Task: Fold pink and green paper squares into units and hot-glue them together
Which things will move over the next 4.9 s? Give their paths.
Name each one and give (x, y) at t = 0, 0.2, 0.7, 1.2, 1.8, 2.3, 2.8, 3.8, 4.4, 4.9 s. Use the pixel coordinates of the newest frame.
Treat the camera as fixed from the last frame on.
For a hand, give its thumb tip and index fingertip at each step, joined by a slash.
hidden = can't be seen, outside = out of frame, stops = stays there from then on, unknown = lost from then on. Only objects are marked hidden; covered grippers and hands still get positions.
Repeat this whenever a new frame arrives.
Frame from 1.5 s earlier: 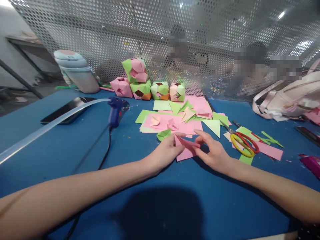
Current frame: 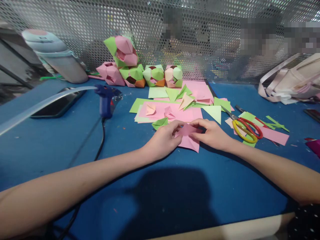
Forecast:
pink paper square: (189, 137) (189, 136) (190, 142) stops
left hand: (180, 136)/(186, 127) (179, 135)/(184, 125) (178, 138)/(186, 128) (177, 138)/(182, 137) (175, 138)/(179, 141) (175, 138)/(180, 142) (175, 138)/(180, 142) (175, 138)/(180, 142) (174, 138)/(180, 142) (177, 142)/(183, 144)
right hand: (193, 135)/(188, 128) (195, 133)/(190, 129) (197, 136)/(193, 138) (197, 143)/(193, 144) (198, 145)/(195, 147) (199, 148)/(195, 148) (199, 150)/(196, 150) (203, 152)/(197, 154) (205, 152)/(197, 155) (204, 155)/(195, 155)

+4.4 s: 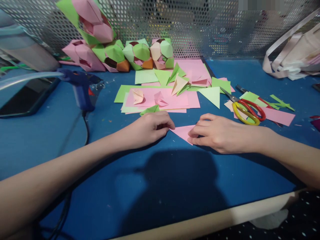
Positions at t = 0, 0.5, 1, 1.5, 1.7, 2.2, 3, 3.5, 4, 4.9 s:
pink paper square: (184, 133) (185, 133) (187, 133) (185, 134) (190, 134) (191, 132) (185, 126) (186, 129) (185, 135) (184, 135)
left hand: (167, 127)/(174, 131) (170, 132)/(177, 133) (187, 157)/(183, 135) (187, 153)/(184, 136) (187, 153)/(180, 137) (184, 138)/(180, 127) (178, 121)/(176, 115) (170, 126)/(175, 120) (170, 128)/(177, 132) (168, 129)/(176, 135)
right hand: (202, 140)/(194, 143) (201, 144)/(191, 144) (200, 145)/(191, 144) (198, 142)/(191, 137) (208, 136)/(205, 135) (216, 125)/(214, 127) (197, 125)/(202, 127) (198, 126)/(192, 122) (195, 129)/(188, 131) (193, 132)/(190, 137)

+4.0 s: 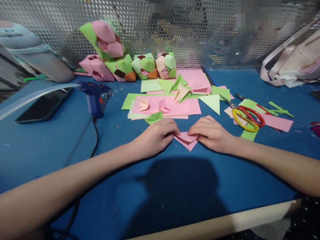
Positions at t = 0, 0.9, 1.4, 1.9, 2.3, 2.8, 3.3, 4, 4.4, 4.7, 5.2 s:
pink paper square: (187, 140) (186, 140) (185, 140) (189, 141) (190, 140) (189, 130) (187, 130) (187, 138) (187, 139) (187, 139) (185, 133)
left hand: (173, 133)/(179, 138) (171, 135)/(179, 140) (172, 133)/(176, 137) (182, 146)/(179, 146) (182, 145)/(176, 140) (179, 131)/(178, 133) (179, 127)/(178, 120) (174, 134)/(185, 124) (174, 134)/(185, 125) (176, 134)/(182, 124) (182, 132)/(184, 128)
right hand: (196, 134)/(190, 136) (195, 137)/(192, 142) (195, 141)/(193, 143) unknown

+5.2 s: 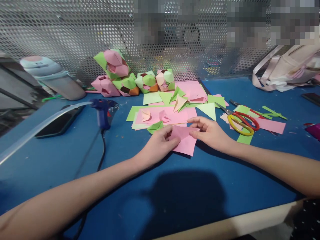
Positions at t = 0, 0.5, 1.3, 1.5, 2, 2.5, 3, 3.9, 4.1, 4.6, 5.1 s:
pink paper square: (184, 140) (182, 139) (186, 143) (188, 146) (186, 146) (182, 144) (182, 145) (181, 145) (181, 144) stops
left hand: (181, 139)/(183, 135) (182, 136)/(182, 130) (182, 135)/(185, 139) (184, 138)/(186, 144) (185, 138)/(184, 145) (183, 135)/(184, 140) (183, 135)/(184, 138) stops
right hand: (191, 133)/(187, 122) (189, 131)/(187, 124) (189, 129)/(186, 128) (187, 131)/(183, 130) (185, 135)/(183, 134) (188, 137)/(188, 139) (190, 138)/(184, 139) (189, 139)/(183, 139) (188, 141)/(183, 138) (188, 137)/(188, 139) (189, 136)/(188, 139)

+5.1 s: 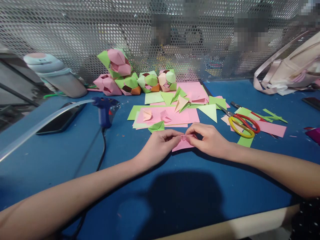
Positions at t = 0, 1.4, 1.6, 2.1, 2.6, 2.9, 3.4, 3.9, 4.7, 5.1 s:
left hand: (184, 137)/(187, 138) (183, 138)/(181, 141) (183, 138)/(182, 141) (183, 139)/(182, 141) (183, 141)/(182, 142) (182, 142)/(181, 142) (181, 138)/(180, 134) (183, 139)/(180, 139) (185, 139)/(181, 139) (189, 139)/(184, 139)
right hand: (190, 137)/(189, 139) (190, 134)/(187, 137) (188, 136)/(187, 138) (187, 137)/(187, 139) (186, 139)/(186, 141) (188, 140)/(186, 141) (190, 134)/(190, 132) (191, 136)/(188, 140) (187, 137)/(185, 137) (188, 136)/(187, 137)

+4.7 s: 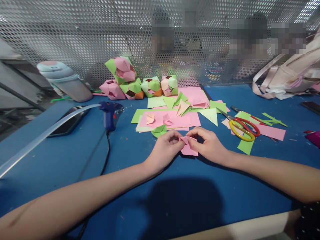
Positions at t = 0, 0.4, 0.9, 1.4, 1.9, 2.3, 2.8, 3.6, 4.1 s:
pink paper square: (189, 146) (191, 148) (189, 147) (190, 153) (190, 146) (189, 147) (187, 138) (185, 142) (186, 142)
right hand: (189, 140)/(187, 140) (190, 139)/(189, 140) (189, 139)/(189, 143) (187, 143)/(185, 144) (188, 138)/(189, 142) (188, 139)/(188, 143) (192, 135)/(191, 133) (190, 139)/(188, 142) (189, 138)/(186, 139)

